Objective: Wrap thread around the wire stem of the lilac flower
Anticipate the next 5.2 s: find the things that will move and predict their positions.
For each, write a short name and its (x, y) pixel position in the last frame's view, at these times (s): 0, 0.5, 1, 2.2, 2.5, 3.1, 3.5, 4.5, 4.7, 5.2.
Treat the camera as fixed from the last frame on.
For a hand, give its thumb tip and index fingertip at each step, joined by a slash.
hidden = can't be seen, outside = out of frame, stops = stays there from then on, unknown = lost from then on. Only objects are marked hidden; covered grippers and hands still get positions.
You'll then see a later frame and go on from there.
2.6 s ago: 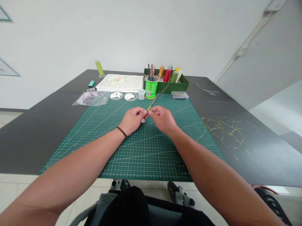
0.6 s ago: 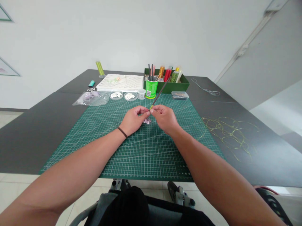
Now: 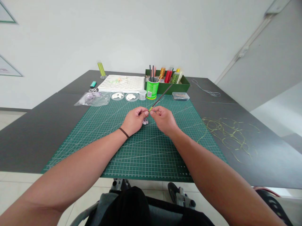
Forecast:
yellow-green thread: (227, 132) (229, 133) (232, 136) stops

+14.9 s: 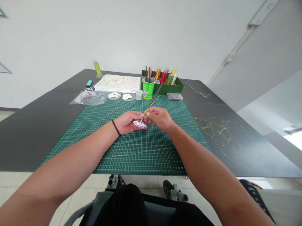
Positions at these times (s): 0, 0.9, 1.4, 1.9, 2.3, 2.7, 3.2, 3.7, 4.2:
left hand: (146, 116)/(144, 118) (143, 115)/(144, 118) (149, 112)/(147, 115) (146, 111)/(144, 114) (147, 111)/(144, 114) (147, 112)/(144, 114) (146, 115)/(144, 118) (146, 112)/(148, 118) (147, 116)/(149, 111)

